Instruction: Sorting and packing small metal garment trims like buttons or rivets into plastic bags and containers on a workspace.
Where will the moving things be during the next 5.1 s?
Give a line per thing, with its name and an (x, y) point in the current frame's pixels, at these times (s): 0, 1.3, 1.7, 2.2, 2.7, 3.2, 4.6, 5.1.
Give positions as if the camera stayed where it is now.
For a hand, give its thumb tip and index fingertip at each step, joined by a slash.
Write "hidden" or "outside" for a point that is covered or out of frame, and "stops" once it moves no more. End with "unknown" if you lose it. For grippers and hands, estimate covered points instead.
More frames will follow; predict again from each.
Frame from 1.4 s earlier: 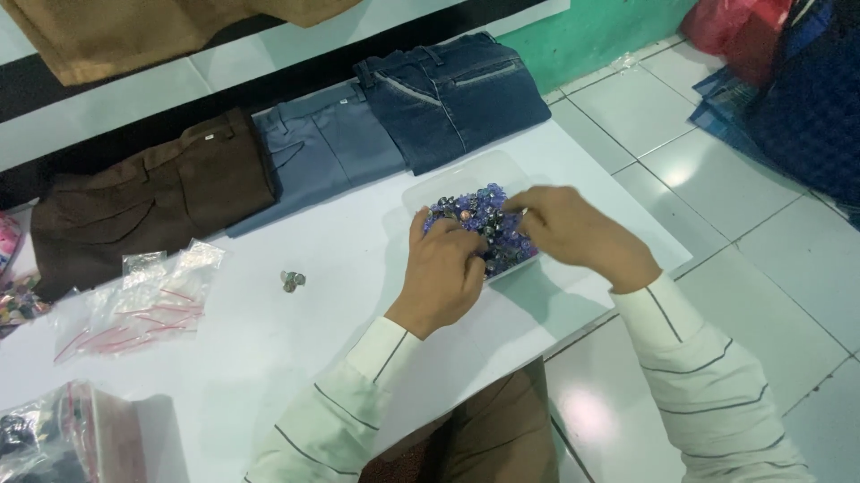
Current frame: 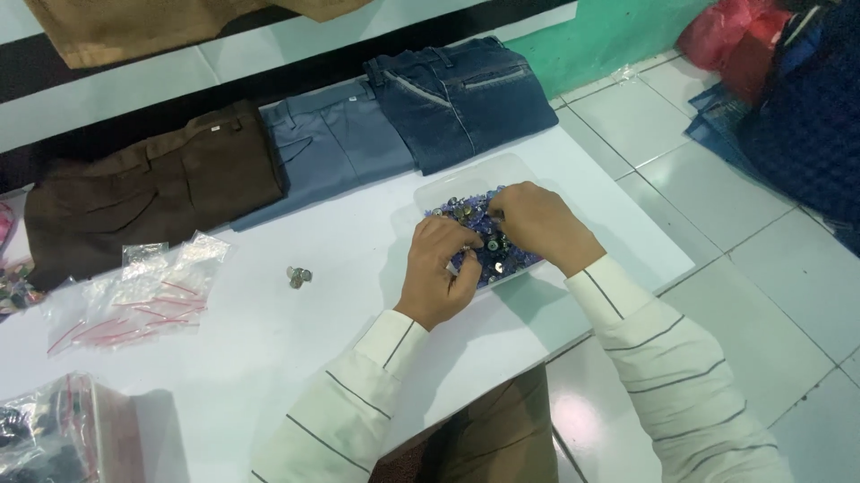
small metal button: hidden hidden (470, 226) (454, 222) (442, 219) (444, 221) (448, 221) (438, 228)
left hand: (470, 253)/(482, 250) (465, 238)/(468, 226) (472, 232)/(465, 238) (452, 224)/(450, 226) (440, 223)/(437, 227) (440, 224)/(440, 227) (449, 228)/(447, 228) (439, 233)/(437, 232)
right hand: (508, 222)/(497, 212) (494, 221)/(487, 213) (476, 226)/(468, 217) (475, 236)/(472, 227) (499, 214)/(492, 213) (493, 218)/(488, 213) (500, 210)/(487, 198) (491, 206)/(483, 203)

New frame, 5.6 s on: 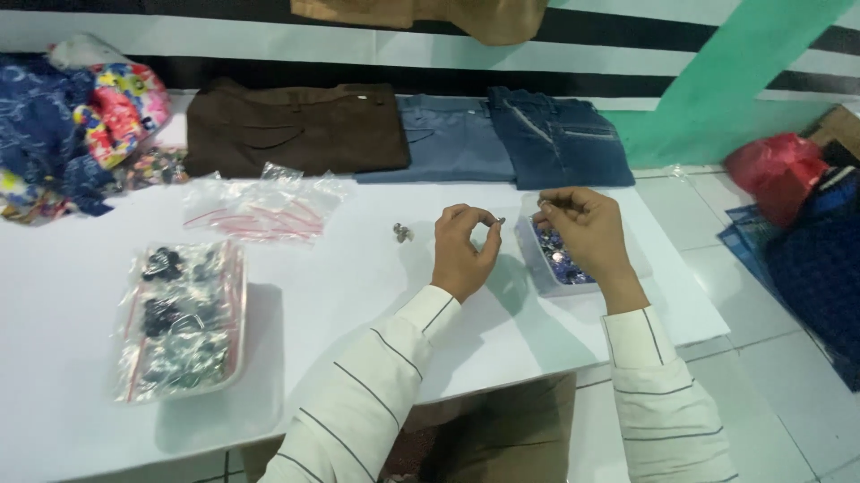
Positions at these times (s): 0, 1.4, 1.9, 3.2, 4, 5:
small metal button: (500, 220) (400, 239) hidden hidden hidden hidden
small metal button: (542, 203) (413, 239) hidden hidden hidden hidden
left hand: (496, 225)/(495, 225) (397, 244)/(396, 246) (395, 242)/(396, 243) (403, 263)/(394, 266) (649, 387)/(645, 358) (566, 220)/(567, 230)
right hand: (545, 210)/(541, 196) (422, 244)/(417, 238) (420, 243)/(416, 239) (434, 264)/(438, 262) (454, 299)/(454, 293) (500, 311)/(499, 318)

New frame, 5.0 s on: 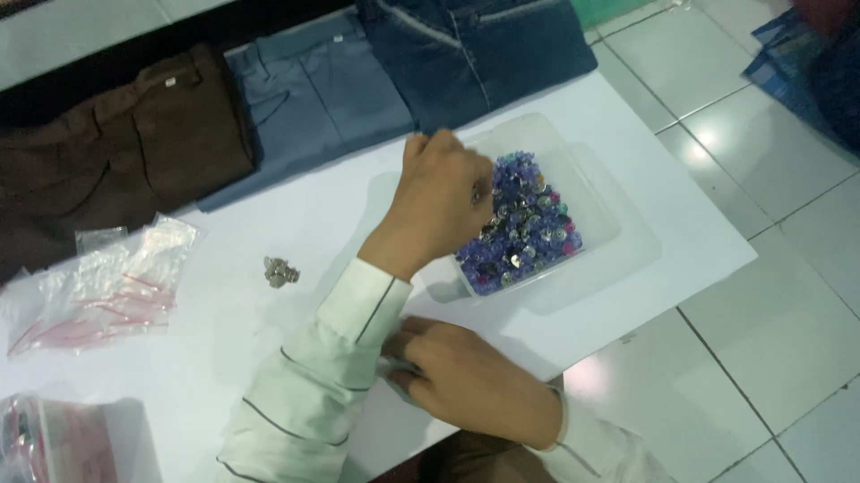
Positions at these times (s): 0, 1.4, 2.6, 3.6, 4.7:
left hand: (477, 190)/(481, 205) (467, 184)/(474, 178) (471, 179)/(476, 176) (432, 180)/(438, 165) (269, 310)/(269, 296)
right hand: (393, 375)/(401, 376) (497, 179)/(480, 169) (505, 205)/(493, 188) (487, 178)/(481, 148) (300, 284)/(284, 268)

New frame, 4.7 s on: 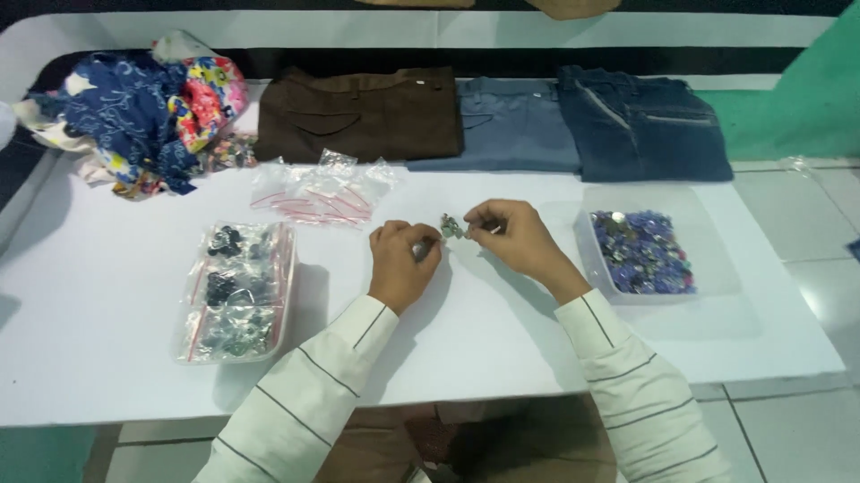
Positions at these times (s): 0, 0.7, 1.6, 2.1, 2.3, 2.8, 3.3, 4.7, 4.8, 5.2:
left hand: (435, 247)/(439, 239) (440, 248)/(444, 241) (440, 230)/(436, 233) (444, 235)/(441, 236) (442, 239)/(442, 239) (441, 230)/(442, 228) (449, 246)/(449, 225) (359, 228)/(351, 201) (358, 224)/(349, 200) (366, 220)/(361, 196)
right hand: (473, 236)/(466, 221) (462, 248)/(456, 235) (468, 234)/(464, 225) (464, 236)/(461, 231) (464, 237)/(461, 233) (467, 225)/(464, 220) (462, 250)/(453, 218) (374, 207)/(373, 207) (367, 215)/(369, 202) (392, 185)/(391, 183)

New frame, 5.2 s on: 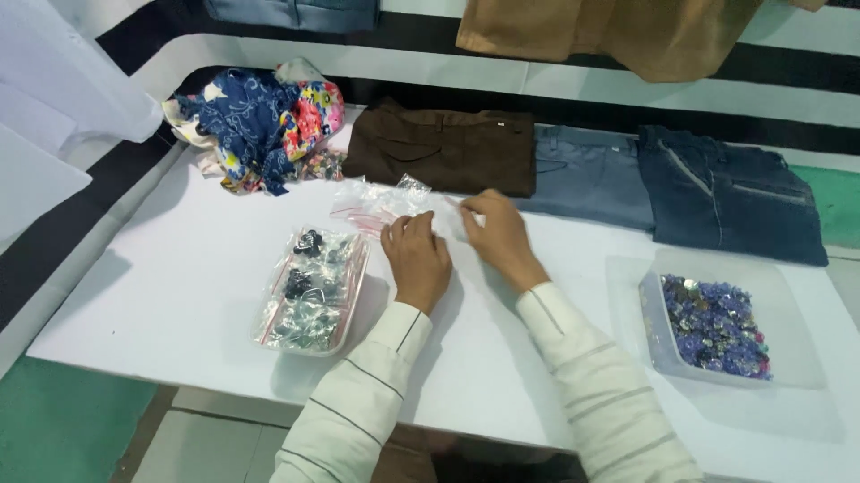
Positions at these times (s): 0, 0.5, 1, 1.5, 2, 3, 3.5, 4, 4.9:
small clear zip bag with red seal: (449, 213) (523, 199) (516, 207) (522, 210) (526, 214) (523, 231) (503, 211) (503, 215) (509, 223)
left hand: (432, 239)/(431, 217) (522, 214)/(527, 220) (525, 216)/(525, 224) (528, 227)/(521, 239) (523, 233)/(519, 225) (542, 249)/(539, 211) (520, 219)/(503, 190) (521, 224)/(504, 197) (527, 233)/(514, 203)
right hand: (462, 211)/(462, 209) (532, 221)/(531, 210) (528, 228)/(522, 220) (543, 216)/(536, 212) (540, 220)/(536, 209) (541, 219)/(531, 227) (532, 247)/(530, 243) (516, 279)/(517, 267) (521, 201)/(519, 194)

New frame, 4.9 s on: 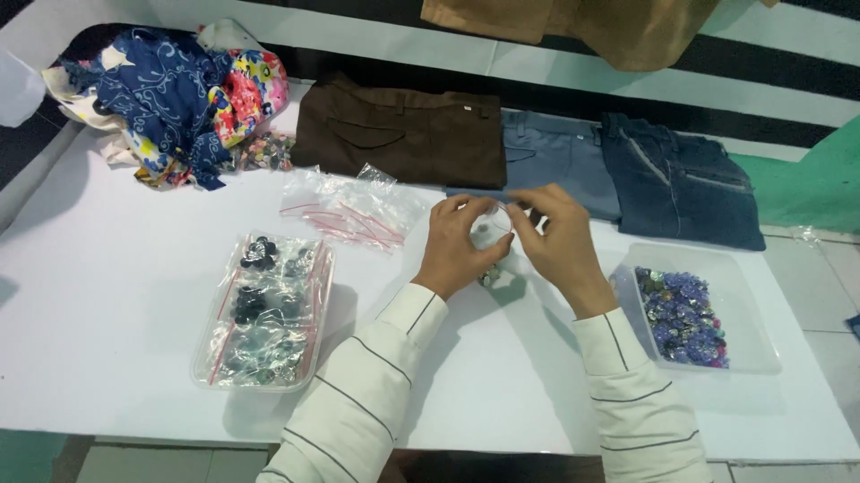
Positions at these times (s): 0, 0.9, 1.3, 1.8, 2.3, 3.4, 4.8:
small clear zip bag with red seal: (490, 228) (485, 222) (490, 226) (494, 231) (482, 217) (491, 229) (470, 207)
bunch of small metal buttons: (489, 276) (493, 272) (490, 274) (490, 274) (490, 274) (482, 236) (460, 221)
left hand: (511, 239)/(495, 206) (504, 229)/(487, 201) (510, 233)/(492, 203) (514, 238)/(496, 206) (501, 221)/(482, 195) (512, 236)/(493, 207) (488, 211)/(468, 182)
right hand: (508, 208)/(506, 199) (505, 266)/(498, 262) (536, 236)/(529, 228) (521, 214)/(512, 206) (501, 256)/(510, 239) (526, 266)/(525, 260) (474, 275)/(480, 253)

